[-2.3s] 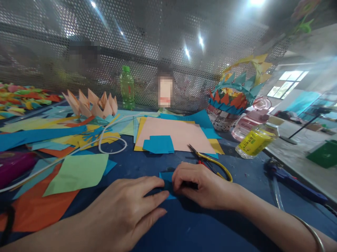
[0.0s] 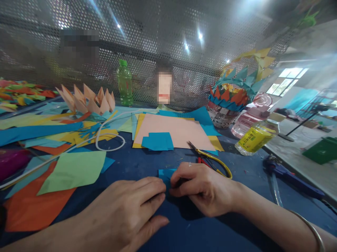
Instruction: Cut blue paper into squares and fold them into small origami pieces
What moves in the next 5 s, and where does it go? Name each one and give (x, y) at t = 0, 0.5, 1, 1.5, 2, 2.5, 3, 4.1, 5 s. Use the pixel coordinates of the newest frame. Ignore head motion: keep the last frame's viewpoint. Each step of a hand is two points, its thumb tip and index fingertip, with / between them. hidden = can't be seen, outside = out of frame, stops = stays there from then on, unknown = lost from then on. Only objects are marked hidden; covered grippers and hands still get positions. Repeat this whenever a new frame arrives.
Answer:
left hand: (166, 215)/(168, 203) (166, 211)/(169, 202) (168, 208)/(170, 199) (164, 208)/(167, 202) (161, 215)/(171, 206) (167, 214)/(171, 203) (168, 215)/(170, 203) (171, 216)/(169, 205) (168, 205)/(168, 199)
right hand: (189, 189)/(174, 203) (190, 179)/(169, 183) (180, 183)/(177, 186) (180, 189)/(170, 194) (182, 190)/(175, 198) (185, 192)/(176, 201) (189, 194)/(177, 202) (192, 192)/(180, 203) (182, 186)/(175, 187)

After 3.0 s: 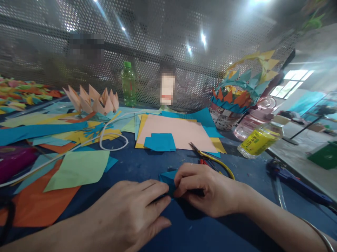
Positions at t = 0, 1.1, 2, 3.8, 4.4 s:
left hand: (171, 215)/(172, 204) (173, 217)/(171, 206) (171, 205)/(170, 199) unknown
right hand: (191, 196)/(179, 203) (194, 194)/(182, 205) (184, 187)/(177, 188) (178, 191)/(170, 196) (181, 189)/(171, 197)

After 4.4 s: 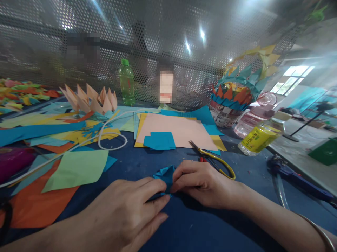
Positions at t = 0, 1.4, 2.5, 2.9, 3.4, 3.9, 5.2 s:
left hand: (164, 210)/(171, 204) (166, 214)/(168, 210) (163, 202)/(167, 203) (162, 206)/(168, 207) (164, 210)/(169, 205) (163, 207)/(167, 206) (170, 209)/(166, 205)
right hand: (181, 187)/(171, 195) (188, 184)/(170, 188) (181, 185)/(173, 191) (184, 185)/(176, 195) (184, 186)/(176, 193) (186, 190)/(179, 197) (187, 195)/(178, 197)

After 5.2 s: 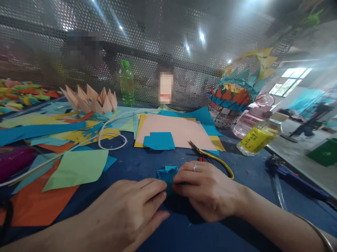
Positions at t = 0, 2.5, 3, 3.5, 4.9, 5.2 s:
small folded blue origami paper: (168, 178) (170, 182) (170, 182) hidden (168, 160) (168, 163)
right hand: (186, 194)/(177, 196) (184, 165)/(176, 165) (186, 167)/(177, 166) (180, 170)/(172, 168) (180, 166)/(178, 167) (179, 165)/(180, 173)

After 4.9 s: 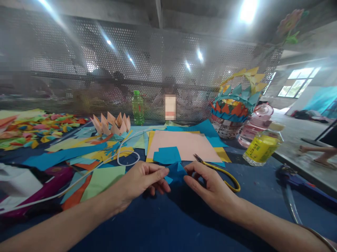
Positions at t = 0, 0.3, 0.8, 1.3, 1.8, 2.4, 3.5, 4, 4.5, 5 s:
small folded blue origami paper: (175, 172) (176, 175) (177, 170) (178, 170) (178, 176) (180, 182) (175, 178) (176, 179) (176, 178) (174, 175)
left hand: (174, 171)/(169, 189) (174, 170)/(163, 192) (174, 171)/(175, 179) (171, 179)/(176, 176) (174, 185)/(176, 181) (177, 184)/(178, 194) (172, 173)/(166, 191) (171, 176)/(165, 192) (170, 177)/(164, 194) (169, 172)/(162, 189)
right hand: (186, 177)/(185, 178) (185, 176)/(187, 183) (184, 176)/(183, 181) (185, 176)/(184, 170) (182, 179)/(182, 176) (181, 184)/(184, 182) (180, 190)/(174, 175) (181, 187)/(179, 186) (182, 186)/(183, 195) (183, 181)/(185, 190)

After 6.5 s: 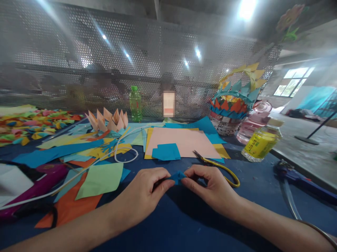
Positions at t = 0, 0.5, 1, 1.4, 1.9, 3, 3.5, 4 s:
small folded blue origami paper: (177, 177) (178, 175) (177, 175) (176, 182) (175, 182) (173, 193) stops
left hand: (174, 179)/(165, 191) (173, 175)/(160, 190) (170, 178)/(162, 192) (175, 186)/(166, 196) (173, 186)/(162, 196) (167, 191)/(172, 188) stops
right hand: (182, 179)/(184, 185) (183, 177)/(187, 183) (183, 176)/(187, 182) (180, 187)/(182, 191) (179, 189)/(186, 195) (181, 197)/(177, 188) (182, 197)/(179, 191) (182, 197)/(180, 191)

